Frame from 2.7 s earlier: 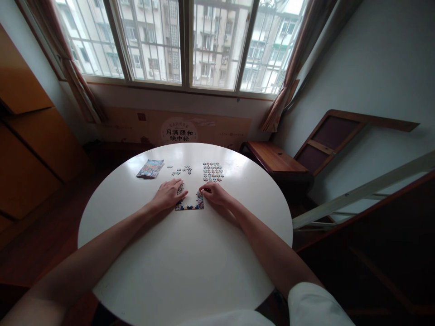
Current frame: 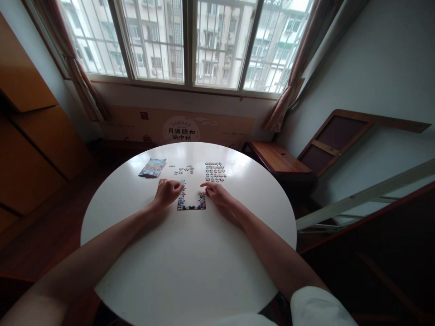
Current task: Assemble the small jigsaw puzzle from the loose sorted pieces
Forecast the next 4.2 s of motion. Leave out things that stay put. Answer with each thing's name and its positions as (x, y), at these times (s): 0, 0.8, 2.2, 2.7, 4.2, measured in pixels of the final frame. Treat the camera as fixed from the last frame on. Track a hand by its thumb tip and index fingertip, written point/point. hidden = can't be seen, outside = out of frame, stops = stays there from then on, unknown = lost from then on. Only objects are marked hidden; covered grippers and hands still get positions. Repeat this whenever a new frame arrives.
small blue jigsaw piece: (192, 168) (192, 168) hidden (204, 188) (204, 186)
left hand: (183, 184)/(174, 195) (183, 184)/(175, 195) (183, 185)/(175, 195) (183, 187)/(178, 197) (191, 194)/(192, 194)
right hand: (207, 189)/(200, 187) (204, 181)/(196, 178) unknown

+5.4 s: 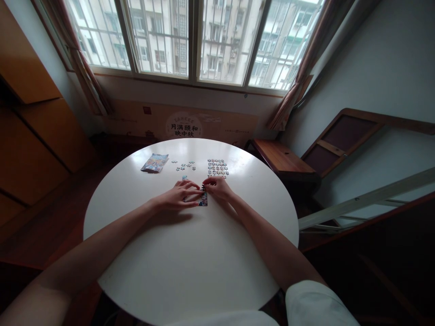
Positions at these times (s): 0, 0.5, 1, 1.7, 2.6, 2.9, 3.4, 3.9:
left hand: (198, 205)/(206, 194) (198, 205)/(206, 195) (198, 204)/(205, 195) (197, 197)/(202, 193) (182, 182)/(186, 179) stops

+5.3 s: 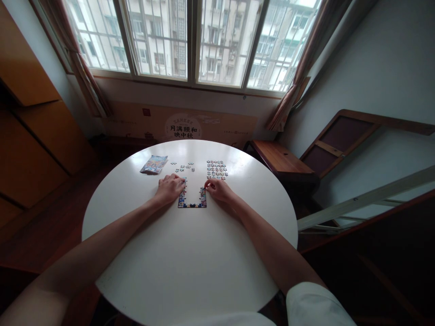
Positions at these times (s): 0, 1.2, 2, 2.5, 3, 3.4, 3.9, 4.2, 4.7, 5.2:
small jigsaw edge piece: (193, 170) (193, 170) (193, 170) (192, 169) (202, 180) (208, 184) (213, 190) (213, 189) (202, 183) (202, 187)
left hand: (184, 184)/(185, 181) (184, 184)/(185, 181) (183, 184)/(185, 181) (183, 184)/(185, 181) (182, 184)/(185, 181) (182, 184)/(185, 182) (197, 206)/(207, 198) stops
right hand: (208, 188)/(205, 188) (207, 182)/(201, 181) (198, 178)/(192, 170) (197, 179)/(190, 166) (206, 184)/(203, 185) (210, 185)/(207, 186) (213, 191)/(213, 188) (212, 190)/(214, 187) (204, 183)/(202, 183) (205, 184)/(201, 185)

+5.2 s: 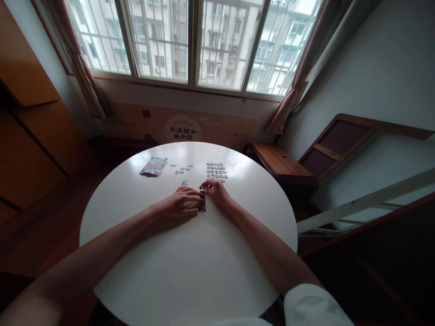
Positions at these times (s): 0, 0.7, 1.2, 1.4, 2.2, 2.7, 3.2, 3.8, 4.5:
left hand: (198, 212)/(206, 203) (198, 212)/(206, 203) (198, 212)/(207, 202) (197, 198)/(202, 189) (189, 192)/(189, 185) (189, 191)/(189, 185) unknown

